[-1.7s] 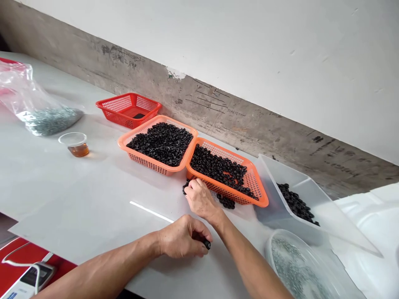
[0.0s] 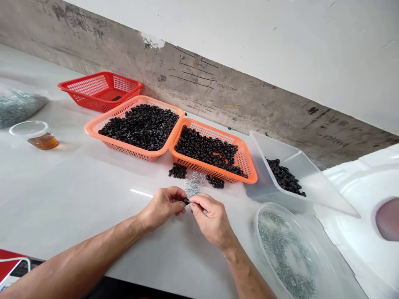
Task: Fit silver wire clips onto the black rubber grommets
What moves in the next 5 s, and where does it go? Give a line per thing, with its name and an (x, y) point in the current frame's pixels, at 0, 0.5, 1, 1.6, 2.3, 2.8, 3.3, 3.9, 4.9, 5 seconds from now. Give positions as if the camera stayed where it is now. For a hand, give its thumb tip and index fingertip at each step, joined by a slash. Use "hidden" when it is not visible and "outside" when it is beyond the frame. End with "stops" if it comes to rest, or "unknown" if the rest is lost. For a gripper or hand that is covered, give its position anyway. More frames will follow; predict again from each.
black rubber grommet: (186, 201) (186, 202) (186, 209) (186, 212) (187, 204) (187, 205) (187, 208) (185, 210) (186, 206) (185, 203)
small black insert: (190, 203) (190, 204) (190, 210) (189, 213) (194, 204) (193, 205) (190, 209) (187, 211) (190, 206) (194, 205)
left hand: (186, 205)/(188, 200) (183, 205)/(189, 204) (180, 211)/(189, 212) (181, 215)/(189, 215) (188, 207)/(188, 203) (187, 208)/(189, 204) (183, 210)/(189, 211) (178, 213)/(186, 215) (185, 209)/(188, 208) (185, 207)/(188, 205)
right hand: (194, 204)/(188, 202) (196, 205)/(190, 207) (193, 209)/(191, 214) (192, 213)/(191, 217) (197, 207)/(195, 208) (200, 209)/(196, 213) (197, 211)/(192, 218) (188, 212)/(186, 214) (193, 208)/(192, 208) (196, 206)/(194, 207)

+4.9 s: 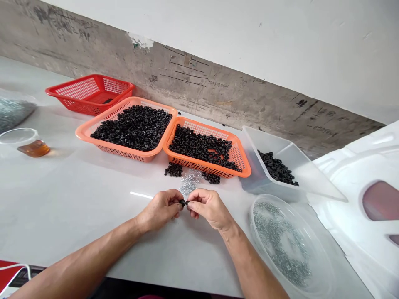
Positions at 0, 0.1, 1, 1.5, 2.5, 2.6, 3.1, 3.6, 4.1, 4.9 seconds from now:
black rubber grommet: (183, 203) (181, 200) (182, 207) (184, 207) hidden hidden (271, 154) hidden hidden hidden
left hand: (182, 206)/(185, 204) (182, 204)/(184, 201) (176, 209)/(183, 211) (180, 210)/(187, 214) (190, 215)/(197, 215) (190, 216)/(196, 216) (179, 192)/(179, 183) (173, 183)/(174, 182) (176, 188)/(176, 186) (178, 193)/(176, 188)
right hand: (189, 204)/(188, 204) (192, 202)/(190, 203) (188, 208)/(185, 211) (186, 209)/(186, 207) (182, 220)/(174, 218) (180, 220)/(174, 217) (271, 157)/(258, 157) (219, 183)/(216, 181) (211, 185)/(210, 185) (190, 198)/(186, 200)

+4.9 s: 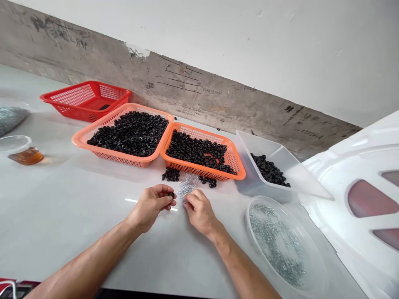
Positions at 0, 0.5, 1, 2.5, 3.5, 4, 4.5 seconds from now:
black rubber grommet: (172, 195) (172, 196) (176, 201) (181, 218) (180, 204) stops
left hand: (176, 197)/(174, 193) (176, 200)/(173, 194) (179, 205)/(179, 198) (180, 222)/(185, 215) (182, 207)/(182, 202) (182, 208)/(184, 202) (176, 209)/(181, 206)
right hand: (188, 202)/(184, 204) (185, 201)/(184, 205) (187, 203)/(187, 210) (170, 177)/(165, 183) (189, 205)/(184, 203) (190, 206)/(184, 205) (189, 209)/(181, 210)

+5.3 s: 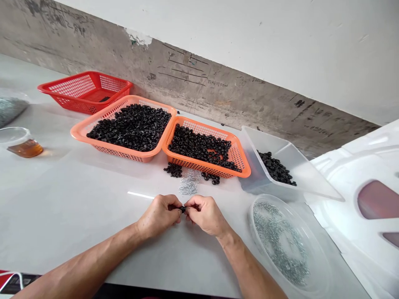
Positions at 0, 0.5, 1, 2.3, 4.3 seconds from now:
left hand: (178, 212)/(183, 212) (177, 213)/(184, 213) (189, 217)/(192, 210) (179, 206)/(179, 204) (174, 197)/(181, 195)
right hand: (189, 209)/(184, 211) (184, 212)/(184, 211) (182, 218)/(177, 217) (218, 187)/(216, 185) unknown

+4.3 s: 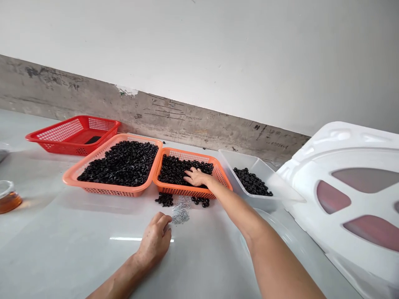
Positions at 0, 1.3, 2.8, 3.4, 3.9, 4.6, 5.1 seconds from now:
handful of black grommets: hidden (210, 196) (205, 217) (206, 218) (209, 218) (207, 212) (205, 208)
black rubber grommet: hidden hidden hidden hidden hidden (197, 215) (184, 215)
left hand: (166, 228)/(173, 224) (166, 229)/(173, 226) (159, 213)/(161, 205) (156, 209)/(162, 195) (157, 209)/(153, 197) (175, 225)/(177, 220) (184, 229)/(188, 229)

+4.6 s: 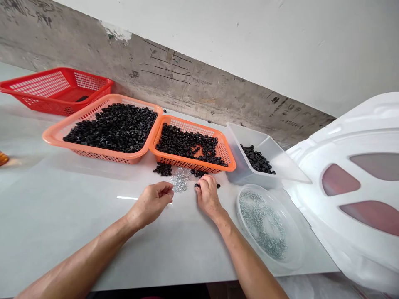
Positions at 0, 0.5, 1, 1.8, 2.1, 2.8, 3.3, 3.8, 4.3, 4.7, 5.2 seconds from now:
black rubber grommet: (197, 186) (183, 185) (164, 183) (177, 200) (179, 201) (184, 214) (182, 214) (176, 201) stops
small black insert: hidden hidden hidden hidden hidden hidden hidden (177, 175) (183, 197) (182, 198) (182, 201)
left hand: (174, 194)/(176, 189) (183, 198)/(187, 199) (167, 186)/(167, 181) (177, 204)/(179, 199) (178, 203)/(180, 197) (180, 216)/(185, 214) (178, 217)/(184, 216) (176, 206)/(179, 203) (178, 202)/(180, 196) (175, 204)/(179, 199) (174, 203)/(184, 202)
right hand: (199, 187)/(196, 185) (185, 204)/(178, 200) (188, 191)/(183, 197) (185, 192)/(182, 193) (181, 195)/(177, 195) (185, 180)/(180, 177) (173, 171)/(171, 171) (181, 177)/(177, 178) (187, 198)/(182, 198) (188, 198)/(183, 201) (187, 201)/(181, 206)

